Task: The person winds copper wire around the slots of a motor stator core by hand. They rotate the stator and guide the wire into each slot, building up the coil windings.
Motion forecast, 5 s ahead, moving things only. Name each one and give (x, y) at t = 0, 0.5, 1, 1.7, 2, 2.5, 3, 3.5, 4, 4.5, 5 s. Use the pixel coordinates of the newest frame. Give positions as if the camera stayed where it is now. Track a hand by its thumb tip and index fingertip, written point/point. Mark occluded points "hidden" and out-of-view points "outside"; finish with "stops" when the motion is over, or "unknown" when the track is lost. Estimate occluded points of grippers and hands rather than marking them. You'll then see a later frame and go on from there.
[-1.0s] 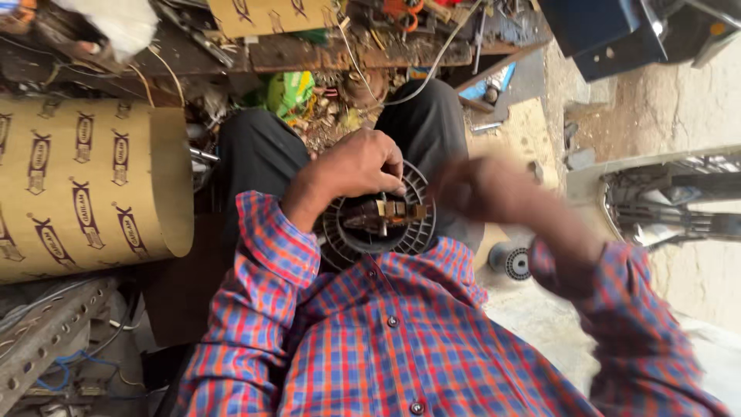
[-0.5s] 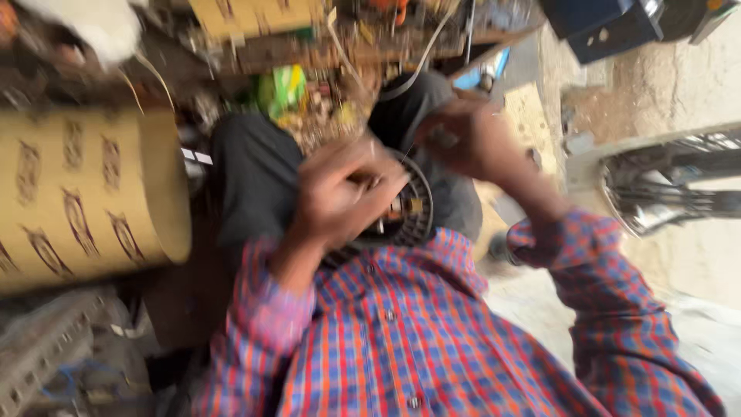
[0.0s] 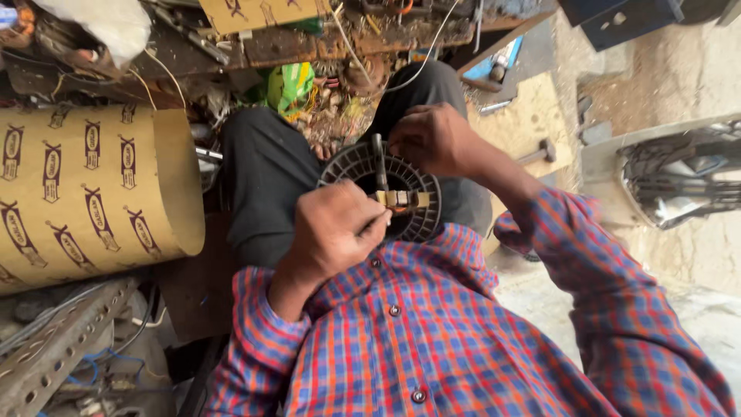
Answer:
left hand: (387, 228)/(380, 227) (392, 218)/(411, 211) (405, 161)/(397, 154) (398, 188)/(395, 178) (391, 178)/(381, 176) (375, 227)/(369, 219) (400, 218)/(396, 214) (401, 164)/(395, 155) (418, 167)/(407, 154) (387, 163)/(377, 161) (377, 214)/(372, 216)
right hand: (409, 159)/(400, 152) (416, 243)/(401, 230) (434, 255)/(433, 248) (411, 255)/(401, 241) (424, 137)/(421, 130) (396, 155)/(389, 148) (414, 238)/(398, 228) (432, 261)/(439, 257) (433, 181)/(431, 175) (415, 143)/(417, 134) (389, 162)/(385, 155)

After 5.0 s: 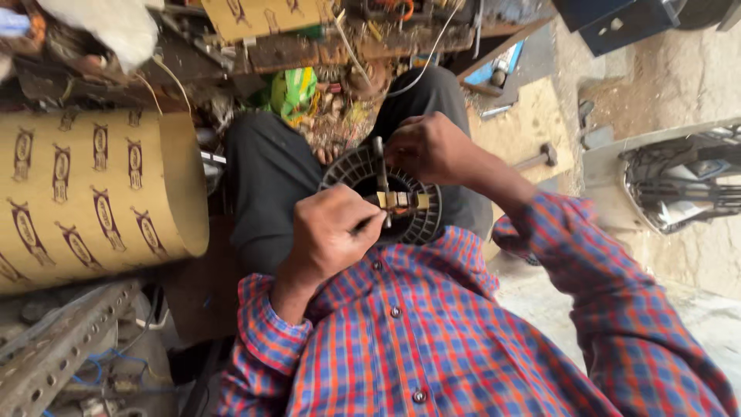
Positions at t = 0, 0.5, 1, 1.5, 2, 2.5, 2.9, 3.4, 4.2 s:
motor stator core with shaft: (388, 202) (375, 189) (382, 187) (396, 187) (386, 192) (393, 192) stops
thin copper wire: hidden (391, 144) hidden hidden hidden hidden (415, 220) stops
left hand: (380, 216)/(375, 218) (370, 203)/(367, 185) (377, 198)/(370, 169) (384, 196)/(381, 186) (406, 162)/(387, 157) (400, 222)/(397, 213) (408, 159)/(401, 149) (421, 156)/(402, 151) (406, 158)/(400, 153)
right hand: (392, 165)/(388, 157) (400, 120)/(401, 112) (425, 132)/(414, 107) (388, 180)/(380, 182) (438, 128)/(439, 118) (401, 162)/(389, 149) (437, 244)/(442, 237) (447, 142)/(456, 141) (438, 246)/(436, 241)

